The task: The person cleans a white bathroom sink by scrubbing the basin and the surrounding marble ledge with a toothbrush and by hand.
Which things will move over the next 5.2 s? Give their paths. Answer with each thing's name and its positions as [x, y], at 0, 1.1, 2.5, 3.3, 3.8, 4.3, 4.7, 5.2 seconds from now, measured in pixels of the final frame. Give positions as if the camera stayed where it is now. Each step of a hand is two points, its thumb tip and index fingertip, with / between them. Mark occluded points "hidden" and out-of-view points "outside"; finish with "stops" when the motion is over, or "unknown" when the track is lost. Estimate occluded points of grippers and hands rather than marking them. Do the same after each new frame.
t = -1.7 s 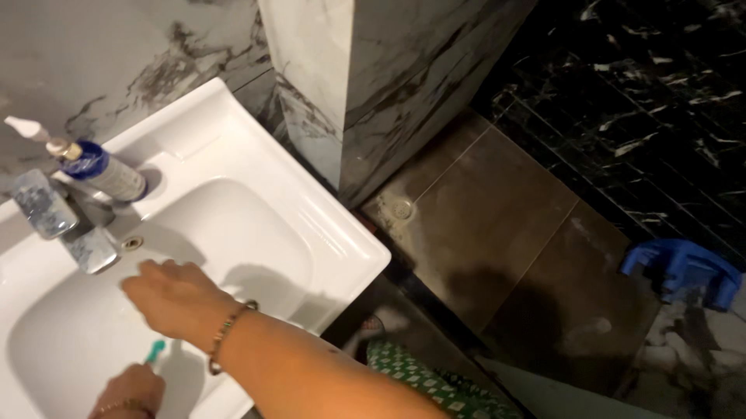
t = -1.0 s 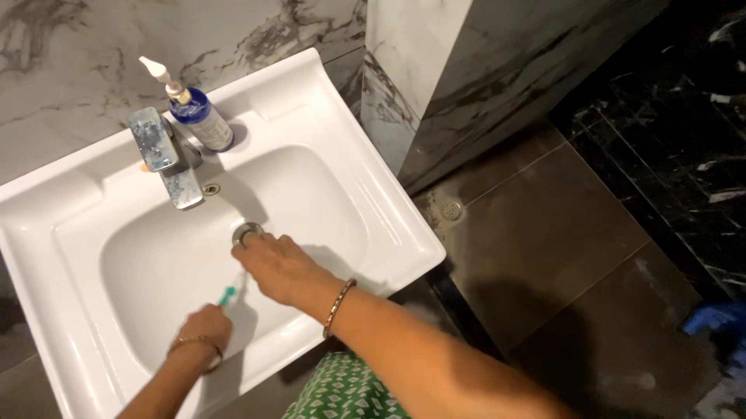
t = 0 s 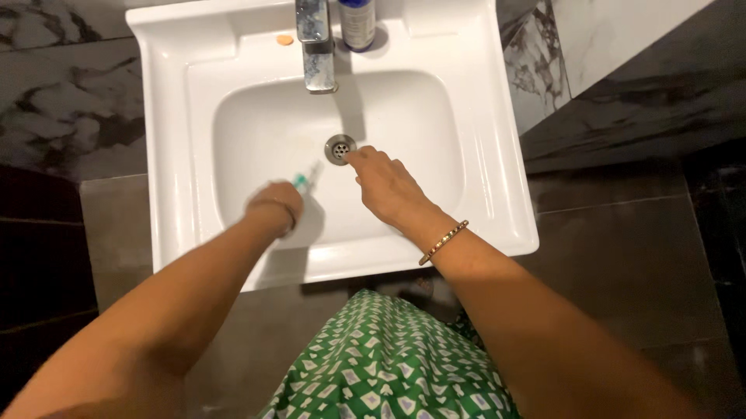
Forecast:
teal and white toothbrush: [301, 184] hidden [345, 143] [310, 146] [318, 149] [331, 137] [292, 140] [285, 150]
right hand: [362, 178]/[347, 159] [378, 177]/[366, 157] [398, 165]/[394, 141] [409, 172]/[405, 157] [407, 170]/[403, 153] [414, 172]/[411, 157] [413, 167]/[410, 149] [410, 164]/[406, 144]

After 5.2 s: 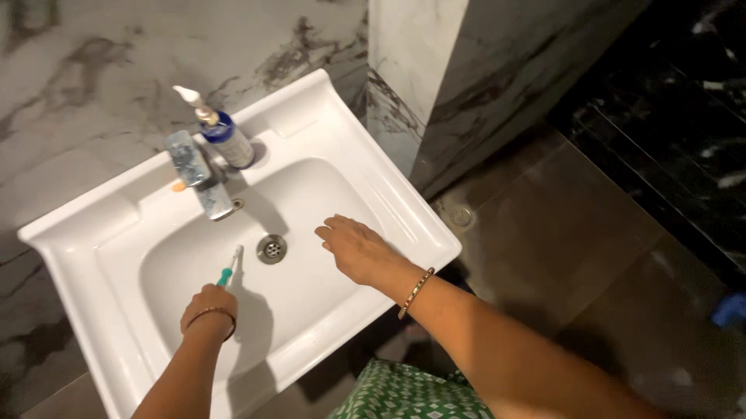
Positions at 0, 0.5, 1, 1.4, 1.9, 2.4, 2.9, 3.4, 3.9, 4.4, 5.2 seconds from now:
teal and white toothbrush: [224, 277] [327, 287] [212, 359] [341, 284] [319, 283] [296, 282] [233, 305] [214, 277] [256, 275] [231, 276] [234, 316]
left hand: [221, 291]/[218, 299] [309, 322]/[312, 314] [241, 374]/[239, 368] [310, 352]/[310, 346] [267, 355]/[264, 351] [299, 309]/[294, 308] [224, 325]/[226, 327] [222, 299]/[219, 303] [244, 294]/[241, 296] [236, 301]/[232, 302] [219, 337]/[217, 341]
right hand: [330, 246]/[320, 231] [335, 250]/[328, 245] [353, 249]/[349, 247] [346, 257]/[336, 251] [348, 263]/[335, 257] [366, 246]/[356, 240] [350, 254]/[340, 247] [348, 259]/[340, 252] [340, 262]/[332, 253] [340, 263]/[332, 257] [332, 264]/[318, 256]

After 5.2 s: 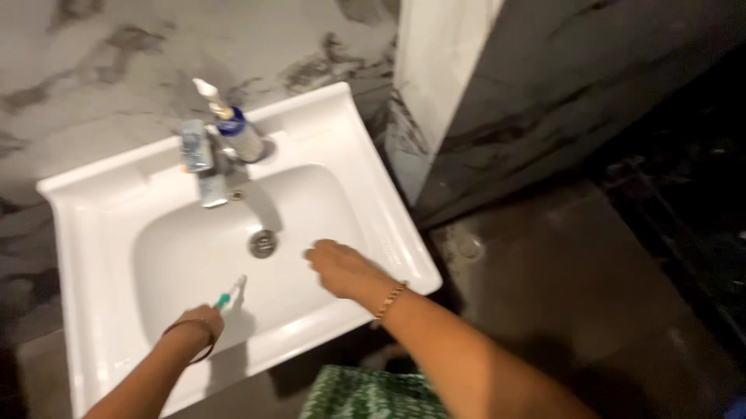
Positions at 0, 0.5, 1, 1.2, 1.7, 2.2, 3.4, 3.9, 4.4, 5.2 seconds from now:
teal and white toothbrush: [221, 301] [270, 294] [323, 239] [319, 239] [337, 232] [355, 226] [361, 264] [370, 259] [363, 260] hidden
left hand: [203, 319]/[201, 322] [239, 320]/[239, 321] [316, 270]/[325, 279] [322, 264]/[332, 270] [307, 275]/[309, 280] [289, 296]/[289, 300] [326, 246]/[323, 248] [313, 265]/[311, 266] [311, 271]/[310, 272] [332, 248]/[329, 243]
right hand: [320, 268]/[309, 258] [308, 270]/[295, 260] [313, 243]/[332, 253] [311, 257]/[323, 262] [349, 255]/[345, 253] [371, 227]/[370, 223] [376, 242]/[378, 246] [382, 245]/[384, 249] [379, 251]/[378, 251] [386, 253]/[385, 251]

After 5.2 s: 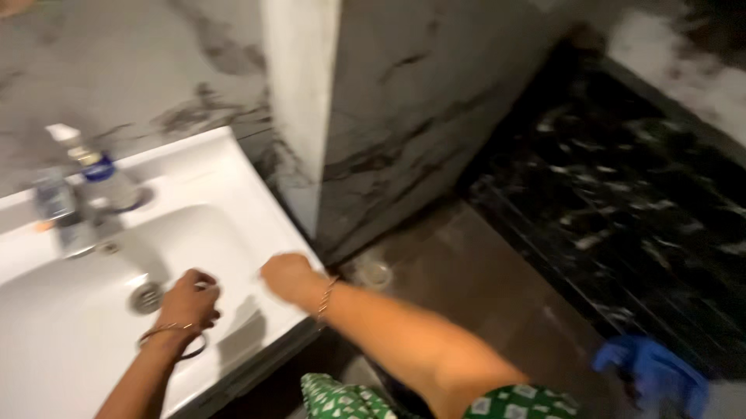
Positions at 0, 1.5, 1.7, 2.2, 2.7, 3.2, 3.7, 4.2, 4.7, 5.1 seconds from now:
teal and white toothbrush: hidden [268, 302] [299, 286] [313, 283] [296, 275] [290, 278] [288, 284] [283, 292] [297, 288] [302, 285]
left hand: [216, 287]/[213, 283] [232, 302]/[232, 298] [241, 306]/[242, 303] [228, 315]/[229, 313] [244, 317]/[242, 313] [246, 316]/[243, 308] [248, 312]/[243, 299] [249, 311]/[245, 305] [243, 315]/[242, 312] [241, 315]/[240, 312]
right hand: [278, 280]/[277, 280] [279, 303]/[284, 304] [307, 293]/[307, 294] [323, 290]/[318, 286] [308, 284]/[302, 280] [301, 283]/[296, 281] [300, 290]/[297, 289] [299, 294]/[290, 289] [309, 290]/[302, 286] [316, 288]/[310, 286]

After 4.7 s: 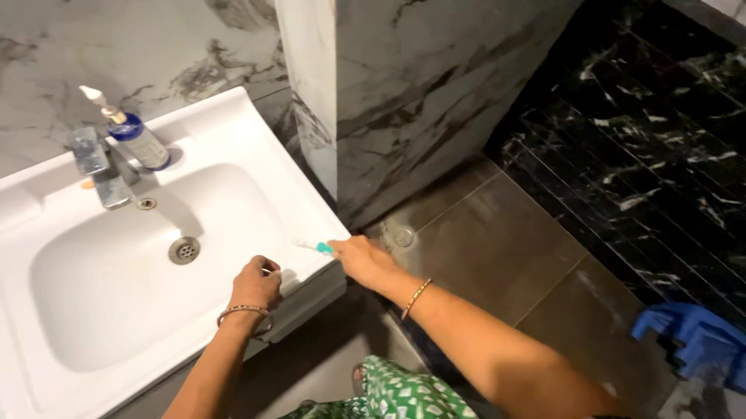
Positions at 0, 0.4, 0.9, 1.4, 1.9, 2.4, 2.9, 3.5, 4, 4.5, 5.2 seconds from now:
teal and white toothbrush: [324, 248] [329, 245] [309, 253] [290, 248] [283, 275] [276, 262] [276, 247] [276, 285] [262, 288] [274, 272] [269, 274]
left hand: [276, 274]/[275, 271] [273, 273]/[273, 271] [307, 269]/[310, 270] [293, 258]/[280, 263] [272, 278]/[266, 289] [268, 267]/[261, 271] [270, 252]/[261, 256] [266, 285]/[253, 303] [249, 294]/[245, 310] [261, 278]/[252, 291] [259, 277]/[250, 290]
right hand: [335, 249]/[329, 246] [342, 248]/[337, 246] [314, 259]/[316, 260] [330, 250]/[327, 251] [342, 239]/[333, 236] [321, 239]/[308, 226] [324, 244]/[314, 230] [337, 242]/[330, 226] [338, 239]/[329, 224] [321, 244]/[309, 227] [313, 246]/[300, 227]

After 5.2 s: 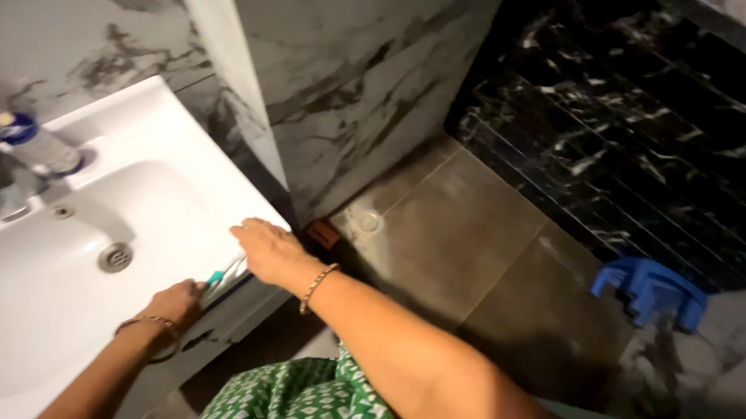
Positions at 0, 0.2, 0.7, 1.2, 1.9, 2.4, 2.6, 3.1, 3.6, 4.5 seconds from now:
teal and white toothbrush: [214, 279] [174, 309] [230, 286] [215, 308] [176, 339] [115, 376] [94, 388] [177, 322] [49, 413] [94, 408]
left hand: [203, 284]/[196, 299] [160, 313]/[160, 328] [219, 295]/[215, 306] [206, 322]/[204, 333] [185, 364]/[181, 369] [118, 398]/[117, 403] [106, 398]/[106, 405] [160, 362]/[162, 365] outside outside
right hand: [249, 249]/[233, 229] [245, 247]/[232, 235] [245, 254]/[228, 238] [247, 253]/[236, 241] [234, 261]/[222, 252] [222, 270]/[206, 259] [192, 282]/[168, 275] [54, 385]/[56, 383] [110, 342]/[99, 340] [115, 312]/[109, 302]

